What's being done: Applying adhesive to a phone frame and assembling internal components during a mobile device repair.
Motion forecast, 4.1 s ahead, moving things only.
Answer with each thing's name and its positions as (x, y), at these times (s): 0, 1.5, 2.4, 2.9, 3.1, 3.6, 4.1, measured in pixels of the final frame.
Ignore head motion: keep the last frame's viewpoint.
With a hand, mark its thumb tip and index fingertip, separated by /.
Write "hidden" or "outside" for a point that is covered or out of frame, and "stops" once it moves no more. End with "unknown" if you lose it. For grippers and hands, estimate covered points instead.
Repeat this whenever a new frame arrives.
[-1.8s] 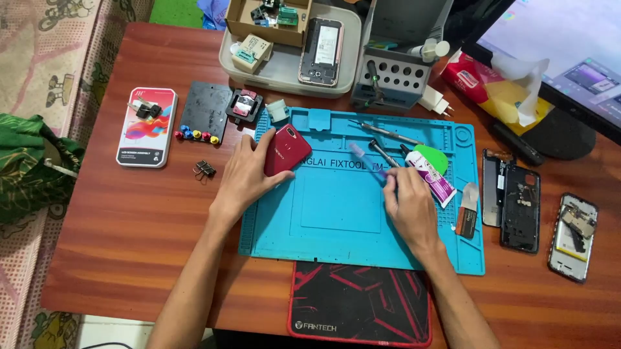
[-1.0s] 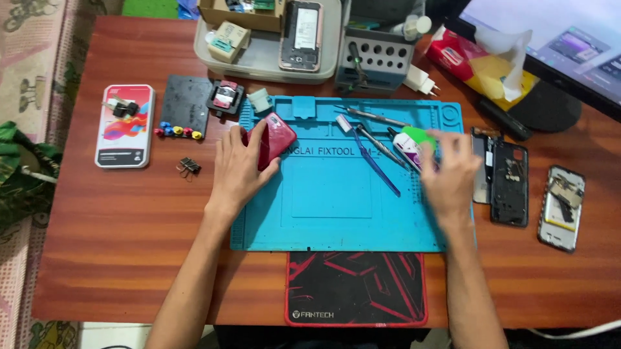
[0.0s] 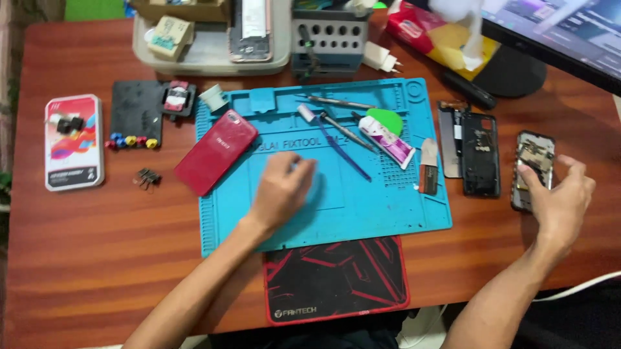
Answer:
black phone back cover: (480, 155) (476, 153) (458, 134) (337, 149) (289, 178) (278, 194) (272, 199)
LCD screen panel with orange flex cable: (450, 141) (444, 161) (459, 163) (346, 179) (302, 205) (296, 215) (295, 220)
grey phone midframe: (533, 173) (556, 164) (547, 159) (427, 153) (354, 170) (316, 190) (315, 193)
phone motherboard: (535, 155) (560, 149) (549, 145) (426, 144) (350, 160) (311, 179) (309, 180)
white and yellow phone battery: (530, 179) (555, 172) (547, 168) (430, 168) (358, 184) (318, 203) (317, 205)
small black speaker module: hidden (560, 172) (551, 167) (424, 176) (366, 180) (324, 198) (325, 199)
left hand: (314, 169)/(309, 165) (473, 151)/(455, 102) (456, 121)/(464, 95) (331, 140)/(333, 109) (281, 171)/(283, 132) (271, 193)/(264, 149) (262, 186)/(263, 153)
right hand: (523, 167)/(562, 160) (517, 177)/(563, 159) (513, 174)/(557, 152) (409, 175)/(441, 141) (346, 190)/(368, 146) (315, 208)/(334, 170) (311, 210)/(332, 172)

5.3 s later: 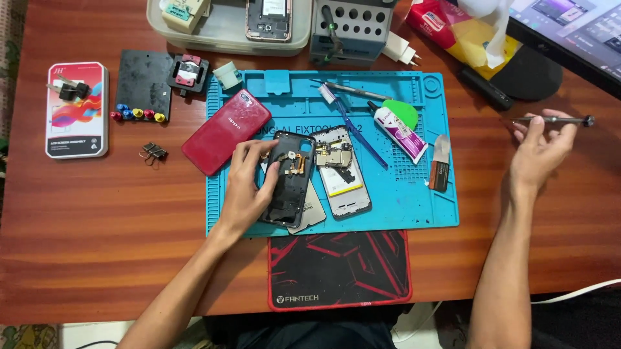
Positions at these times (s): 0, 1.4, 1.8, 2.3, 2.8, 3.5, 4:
red Oppo phone: (226, 132) (226, 132) (226, 132) (226, 132) (235, 127) (319, 134) (449, 109)
grey phone midframe: (343, 174) (337, 171) (342, 173) (453, 156) (503, 159) stops
phone motherboard: (335, 154) (333, 154) (340, 158) (452, 144) (505, 146) stops
white and yellow phone battery: (342, 178) (334, 180) (343, 185) (453, 168) (503, 167) stops
small black speaker module: (345, 174) (342, 175) (351, 179) (459, 163) (509, 164) stops
metal precision screwdriver: (553, 120) hidden hidden hidden (531, 160) (528, 156) (487, 151)
left hand: (275, 163)/(276, 143) (290, 177)/(284, 165) (279, 171)/(275, 160) (256, 155)/(248, 143) (242, 156)/(217, 112) (326, 147)/(315, 113) (449, 112)/(441, 95)
right hand: (543, 120)/(546, 115) (321, 197)/(351, 193) (333, 203)/(361, 196) (433, 183)/(472, 183) (485, 174)/(522, 182) (501, 155)/(519, 156) (468, 162)/(482, 170)

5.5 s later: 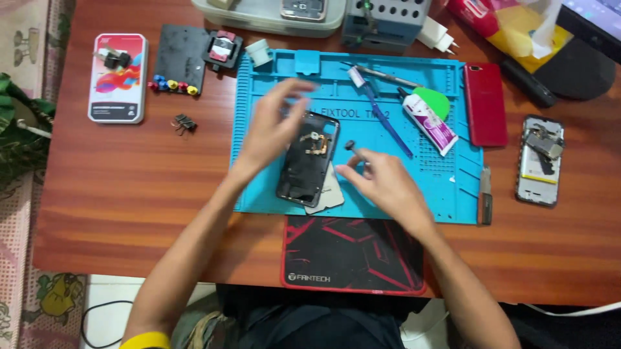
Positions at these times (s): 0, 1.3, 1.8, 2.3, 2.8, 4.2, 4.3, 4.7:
LCD screen panel with orange flex cable: (327, 189) (309, 174) (275, 135) (261, 117) stops
grey phone midframe: (540, 161) (540, 161) (539, 160) (532, 147) (433, 142) (291, 140) (289, 138) (279, 135)
phone motherboard: (544, 142) (544, 142) (543, 145) (534, 132) (434, 129) (308, 97) (323, 80) (317, 95)
white and yellow phone battery: (540, 166) hidden (535, 166) (531, 154) (432, 159) (291, 136) (289, 134) (278, 131)
small black speaker module: (545, 164) hidden (545, 166) (540, 153) hidden (291, 134) (288, 133) (277, 129)
metal precision screwdriver: (358, 155) hidden (571, 154) (569, 144) hidden hidden (336, 60) (328, 79)
left hand: (307, 101)/(319, 86) (309, 163)/(277, 134) (273, 117)/(260, 85) (319, 113)/(318, 105) (419, 117)/(422, 115) (261, 106)/(286, 101) (263, 105)/(283, 98) (248, 105)/(262, 95)
right hand: (340, 171)/(348, 171) (491, 144)/(525, 158) (516, 165)/(556, 174) (508, 154)/(553, 163) (416, 172)/(455, 161) (316, 124)/(333, 93) (327, 105)/(349, 77) (322, 117)/(341, 89)

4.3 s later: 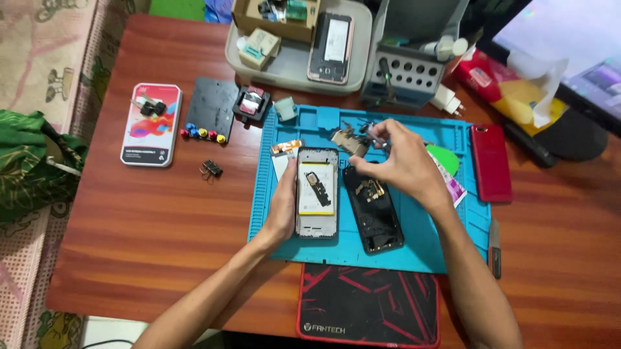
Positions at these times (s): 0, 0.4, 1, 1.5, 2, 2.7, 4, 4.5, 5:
grey phone midframe: (316, 193) (305, 188) (308, 189) (315, 186) (315, 183) (316, 185) (314, 195) (301, 182) (260, 150)
phone motherboard: (350, 142) (341, 152) (337, 155) (337, 155) (337, 155) (337, 155) (357, 131) (354, 143) (355, 146)
white and yellow phone battery: (316, 189) (304, 185) (307, 186) (315, 183) (315, 178) (316, 183) hidden (320, 196) (340, 210)
small black speaker module: (317, 189) (304, 185) (307, 187) (317, 182) (320, 177) (320, 180) (336, 195) stops
metal precision screwdriver: (374, 138) (360, 146) (345, 150) (375, 130) (401, 182) (411, 203) stops
left hand: (298, 166)/(311, 155) (281, 162)/(290, 150) (292, 153)/(310, 145) (294, 153)/(319, 153) (295, 154)/(319, 153) (298, 162)/(318, 151) (330, 179)/(322, 143) (309, 175)/(303, 151) (263, 145)/(250, 122)
right hand: (354, 165)/(375, 141) (346, 172)/(364, 147) (337, 170)/(336, 141) (369, 137)/(371, 148) (379, 167)/(387, 171) (399, 203)/(399, 174) (368, 134)/(372, 125) (370, 144)/(371, 134) (372, 147)/(373, 135)

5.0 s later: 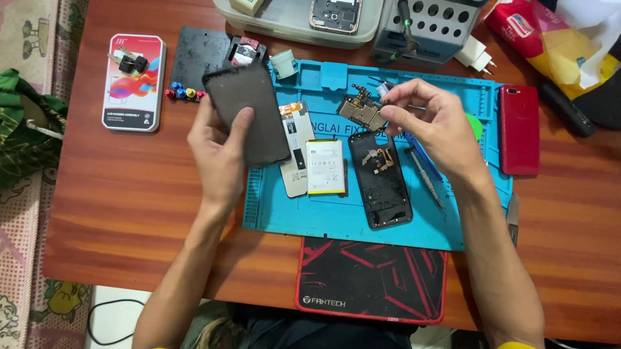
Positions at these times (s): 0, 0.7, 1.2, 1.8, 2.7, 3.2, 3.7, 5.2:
grey phone midframe: (247, 114) (312, 184) (317, 186) (317, 188) (313, 184) (313, 188) (320, 193) (325, 191)
phone motherboard: (363, 111) (339, 135) (326, 152) (324, 154) (319, 150) (324, 151) (328, 157) (336, 159)
left hand: (252, 108)/(235, 80) (315, 167)/(350, 173) (328, 184)/(338, 165) (328, 187)/(338, 170) (327, 182)/(339, 162) (306, 151)/(334, 157) (318, 156)/(336, 155) (322, 193)/(337, 152)
right hand: (383, 112)/(386, 96) (361, 136)/(361, 118) (347, 148)/(343, 135) (342, 146)/(339, 132) (337, 167)/(326, 138) (333, 170)/(333, 116) (338, 155)/(332, 143) (326, 170)/(328, 132)

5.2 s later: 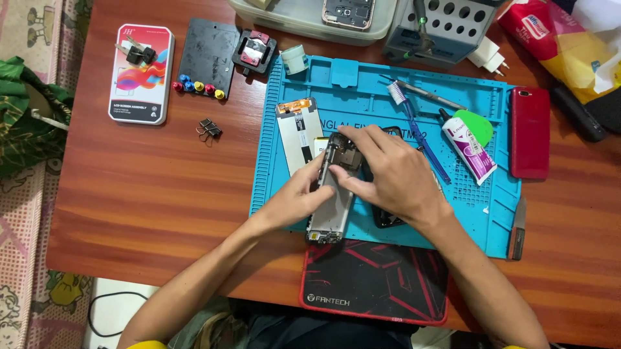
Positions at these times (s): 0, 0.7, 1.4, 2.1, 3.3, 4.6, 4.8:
grey phone midframe: (333, 189) (310, 142) (321, 182) (342, 191) (315, 181) (323, 197) (329, 214)
phone motherboard: (346, 157) (384, 135) (376, 142) (368, 132) (379, 135) stops
white and purple glue tube: (470, 150) (470, 150) (470, 150) (470, 150) (476, 150) (459, 159) (385, 197)
left hand: (329, 191)/(345, 150) (303, 137)/(302, 104) (310, 145)/(363, 174) (317, 152)/(361, 180) (324, 162)/(349, 138) (329, 177)/(365, 155) (332, 196)/(354, 183)
right hand: (335, 169)/(339, 130) (376, 131)/(376, 109) (364, 132)/(350, 115) (362, 158)/(364, 166) (445, 124)/(451, 119) (443, 166)/(469, 129) (375, 189)/(385, 156)

